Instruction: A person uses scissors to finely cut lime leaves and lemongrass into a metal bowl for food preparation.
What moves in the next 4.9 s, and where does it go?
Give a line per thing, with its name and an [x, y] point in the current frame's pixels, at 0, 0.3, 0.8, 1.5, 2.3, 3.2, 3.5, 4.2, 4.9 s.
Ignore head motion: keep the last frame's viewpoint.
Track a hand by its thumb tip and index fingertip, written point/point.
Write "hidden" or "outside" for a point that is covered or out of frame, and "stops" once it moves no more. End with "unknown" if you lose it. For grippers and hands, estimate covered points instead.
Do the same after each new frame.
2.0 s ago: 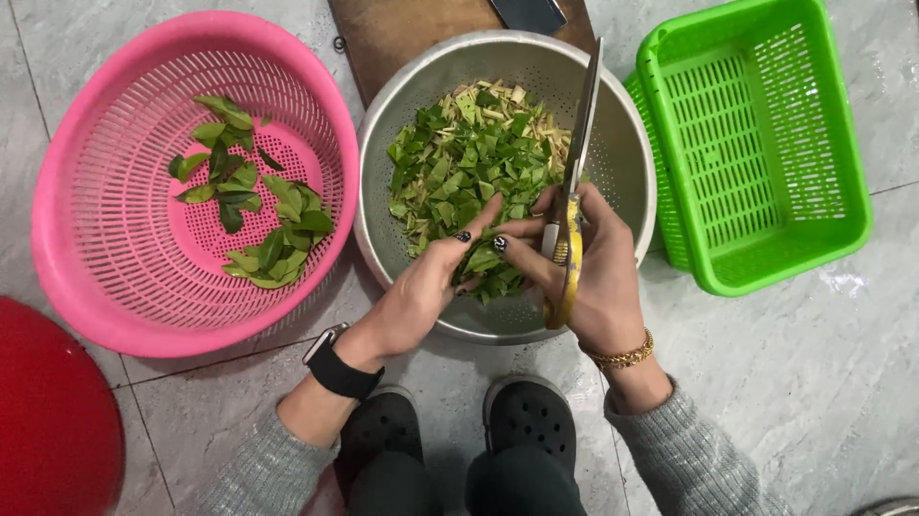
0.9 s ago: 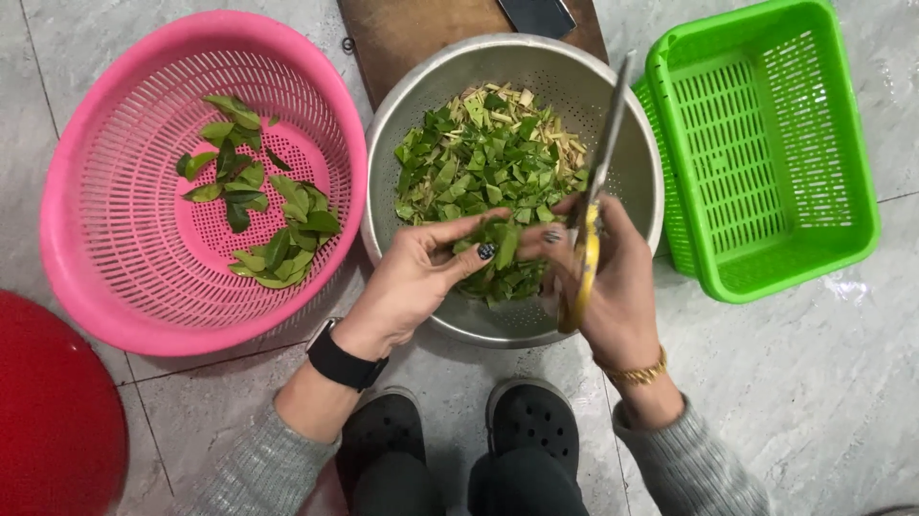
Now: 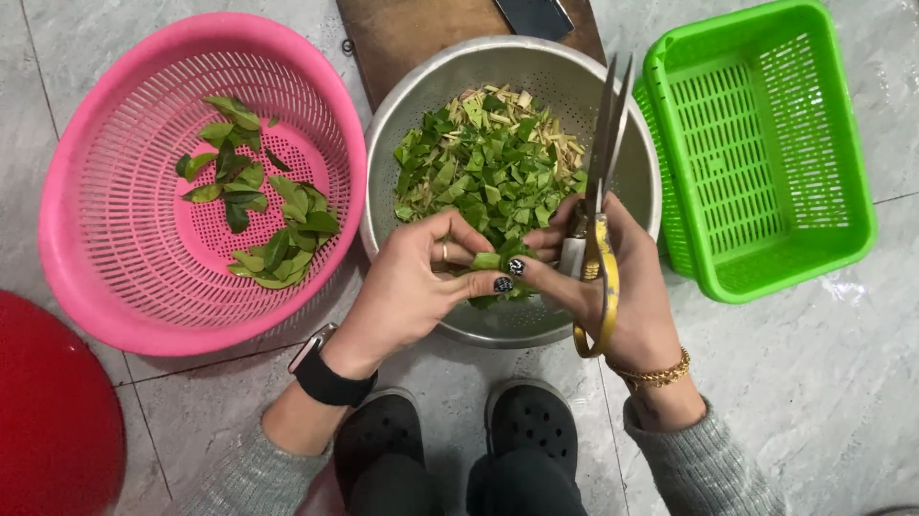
yellow-handled scissors: [595, 215] [598, 214] [556, 301] [532, 309] [539, 310] [549, 313] [536, 308] [536, 299] [536, 296]
small bunch of lime leaves: [503, 269] [503, 270] [482, 235] [479, 248] [472, 258] [479, 231] [482, 240] [480, 236] [476, 227]
left hand: [504, 283]/[488, 257] [504, 282]/[509, 253] [474, 248]/[473, 215] [481, 262]/[479, 246] [476, 274]/[462, 208] [484, 239]/[472, 208] [490, 250]/[481, 228] [473, 247]/[474, 218] [470, 238]/[464, 219]
right hand: [519, 270]/[552, 225] [521, 271]/[552, 222] [527, 346]/[538, 297] [504, 354]/[528, 305] [528, 369]/[528, 313] [543, 345]/[517, 322] [528, 335]/[510, 318] [514, 333]/[515, 314] [525, 307]/[508, 315]

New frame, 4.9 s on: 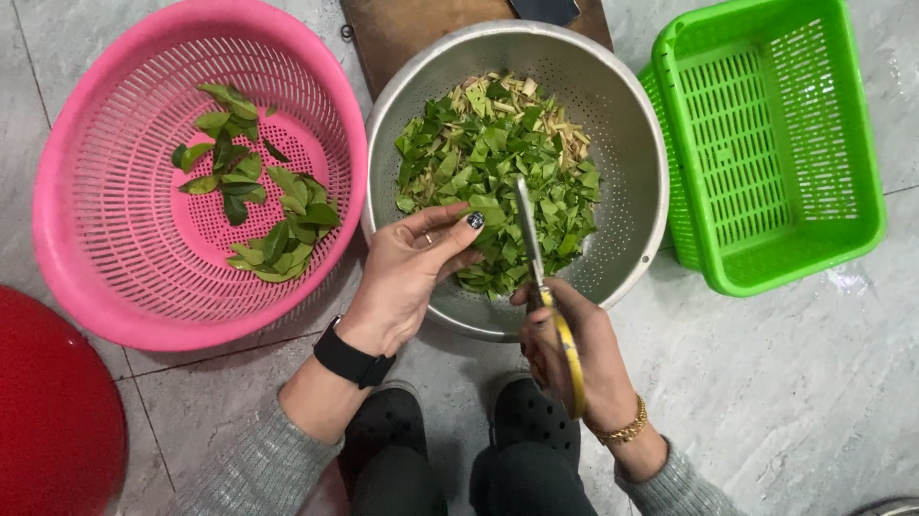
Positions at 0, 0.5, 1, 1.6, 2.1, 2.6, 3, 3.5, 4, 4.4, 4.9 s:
yellow-handled scissors: [543, 290] [528, 296] [523, 295] [538, 304] [544, 288] [518, 306] [512, 301] [547, 290] [557, 279] [543, 300] [530, 304]
small bunch of lime leaves: [482, 219] [483, 224] [481, 226] [481, 243] [475, 227] [478, 212] [478, 220] hidden hidden hidden hidden
large handful of lime leaves: [258, 189] [258, 189] [258, 189] [258, 189] [258, 189] [258, 189] [258, 189] [258, 189] [258, 189] [258, 189] [205, 204]
left hand: [476, 230]/[470, 210] [481, 233]/[475, 211] [481, 236]/[472, 217] [483, 246]/[455, 212] [472, 226]/[442, 198] [470, 219]/[425, 218] [472, 233]/[428, 236] [480, 217]/[435, 206] [352, 179]/[349, 161] [265, 291]/[254, 227] [265, 197]/[216, 141]
right hand: [532, 300]/[514, 308] [510, 325]/[502, 306] [499, 326]/[506, 317] [523, 336]/[513, 317] [530, 311]/[525, 307] [511, 342]/[485, 313] [498, 327]/[488, 315] [538, 303]/[519, 306] [560, 291]/[523, 301] [546, 283]/[511, 308] [532, 303]/[498, 313]

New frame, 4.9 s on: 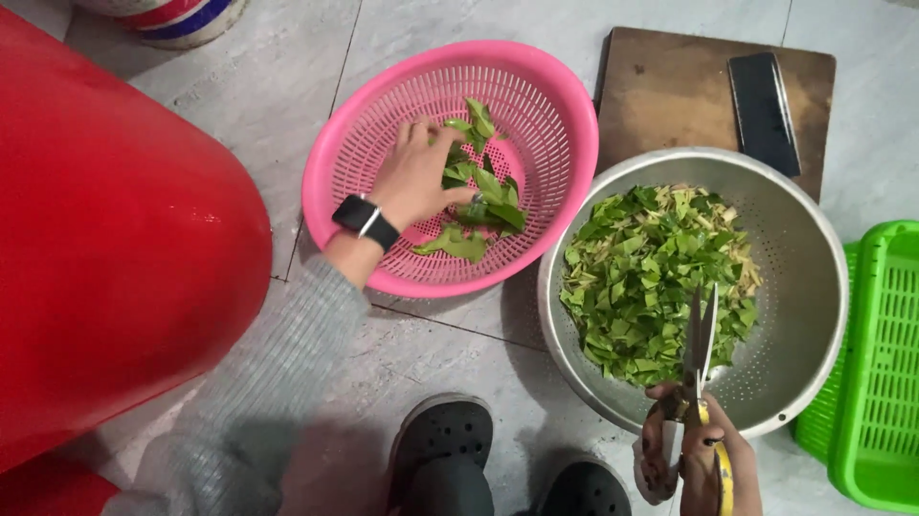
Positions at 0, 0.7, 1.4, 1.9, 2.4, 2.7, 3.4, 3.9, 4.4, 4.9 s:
yellow-handled scissors: [694, 401] [685, 407] [674, 403] [675, 406] [671, 403] stops
large handful of lime leaves: [471, 189] [474, 201] [483, 208] [491, 214] [507, 217] [507, 212] [500, 219] [501, 219] [502, 219] [511, 219]
left hand: [480, 200]/[467, 142] [474, 193]/[476, 172] [479, 223]/[473, 162] [484, 247]/[485, 179] [500, 227]/[497, 202] [509, 240]/[501, 186] [483, 212]/[482, 188] [488, 209]/[489, 202] [488, 212]/[462, 197] [509, 245]/[493, 231]
right hand: [709, 402]/[645, 393] [698, 422]/[635, 401] [685, 408]/[630, 399] [685, 404]/[629, 400] [682, 403]/[626, 402] [679, 408]/[625, 401] stops

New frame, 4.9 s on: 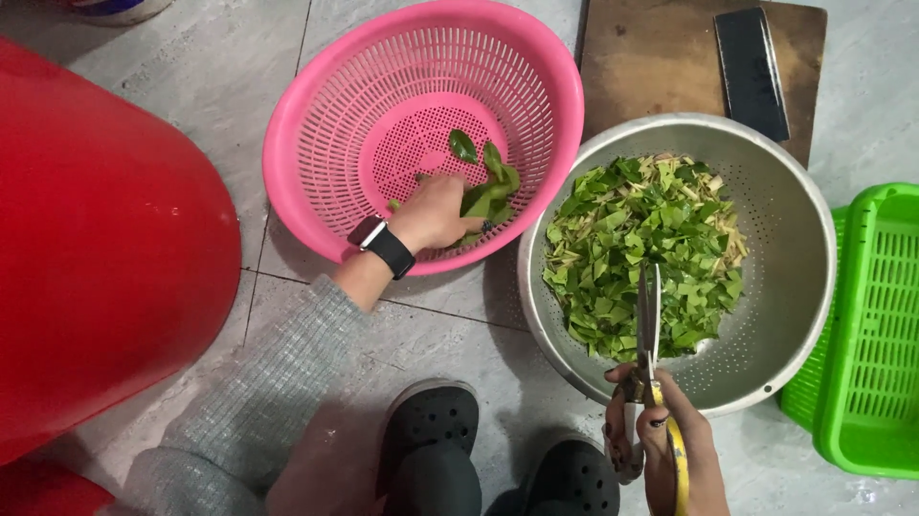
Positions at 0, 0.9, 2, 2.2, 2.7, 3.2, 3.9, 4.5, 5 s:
yellow-handled scissors: [648, 381] [650, 369] [590, 128] [587, 129] [571, 124] [590, 121] [600, 138] [635, 125] [601, 127]
large handful of lime leaves: [482, 198] [455, 168] [512, 191] [515, 198] [508, 205] [511, 193] [491, 153] [486, 147] [516, 169]
left hand: [486, 225]/[468, 210] [468, 176]/[482, 172] [518, 202]/[535, 180] [523, 227]/[552, 175] [544, 149]/[542, 162] [516, 152]/[556, 182] [495, 122]/[513, 123] [486, 110]/[509, 121] [521, 142]/[545, 146]
right hand: [653, 391]/[604, 381] [629, 377]/[609, 369] [542, 178]/[568, 136] [540, 175]/[567, 131] [528, 168]/[569, 121] [521, 173]/[575, 124] [537, 180]/[581, 147] [560, 172]/[602, 129] [537, 187]/[572, 136]

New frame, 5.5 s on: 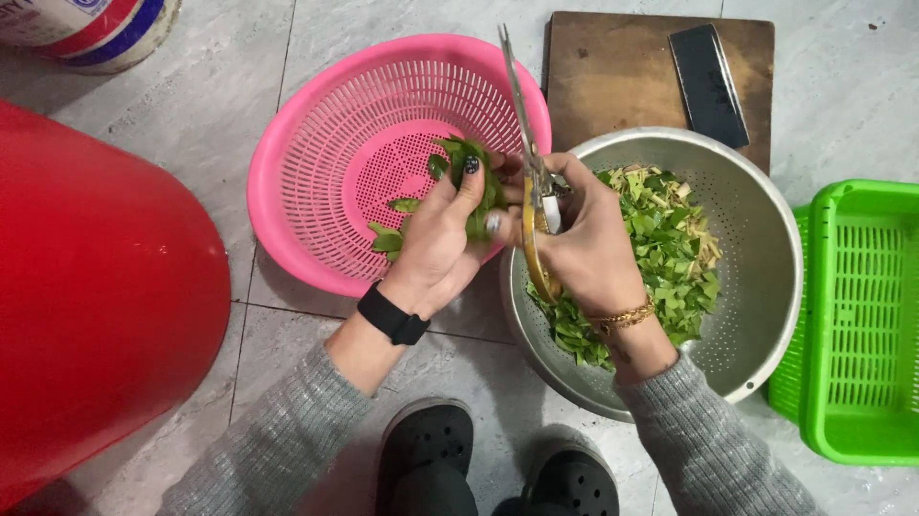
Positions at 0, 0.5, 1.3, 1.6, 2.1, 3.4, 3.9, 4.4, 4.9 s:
yellow-handled scissors: [534, 169] [555, 165] [574, 183] [578, 181] [585, 180] [579, 178] [582, 184] [588, 189] [614, 184]
large handful of lime leaves: [474, 186] [465, 183] [484, 183] [496, 181] [470, 174] [466, 177] [508, 196] [474, 181] [456, 168]
left hand: [482, 157]/[506, 158] [450, 153]/[471, 150] [481, 165]/[505, 158] [470, 162]/[518, 171] [453, 147]/[478, 145] [446, 150]/[472, 147] [501, 184]/[541, 170] [462, 155]/[496, 150] [443, 152]/[468, 144]
right hand: [485, 229]/[512, 173] [501, 221]/[541, 169] [505, 213]/[552, 189] [502, 206]/[555, 181] [505, 206]/[560, 178] [501, 229]/[544, 190] [508, 215]/[553, 185] [513, 224]/[565, 184] [532, 236]/[571, 197]

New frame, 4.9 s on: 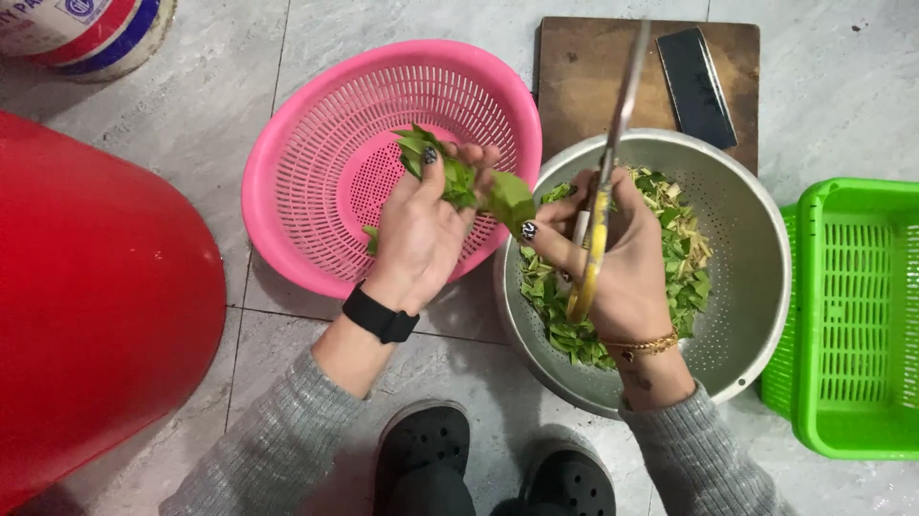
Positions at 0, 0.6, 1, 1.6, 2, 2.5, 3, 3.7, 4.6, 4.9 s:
yellow-handled scissors: [603, 183] [585, 203] [588, 205] [659, 253] [758, 335] [714, 445] [683, 416] [690, 416] [681, 413] [667, 402]
large handful of lime leaves: [448, 169] [507, 198] [519, 198] [569, 270] [660, 309] [692, 361] [671, 361] [648, 354] [654, 318] [646, 327]
left hand: [435, 153]/[460, 146] [501, 183]/[552, 183] [549, 213]/[574, 189] [579, 249]/[603, 242] [671, 297]/[658, 333] [712, 356]/[695, 383] [687, 348]/[676, 381] [662, 356]/[640, 371] [655, 321]/[655, 325] [649, 330]/[647, 326]
right hand: [524, 235]/[562, 196] [516, 229]/[553, 198] [517, 230]/[559, 200] [591, 269]/[638, 249] [706, 333]/[723, 318] [683, 470]/[688, 432] [658, 429]/[670, 415] [674, 451]/[666, 406] [664, 442]/[645, 401] [651, 425]/[637, 396]

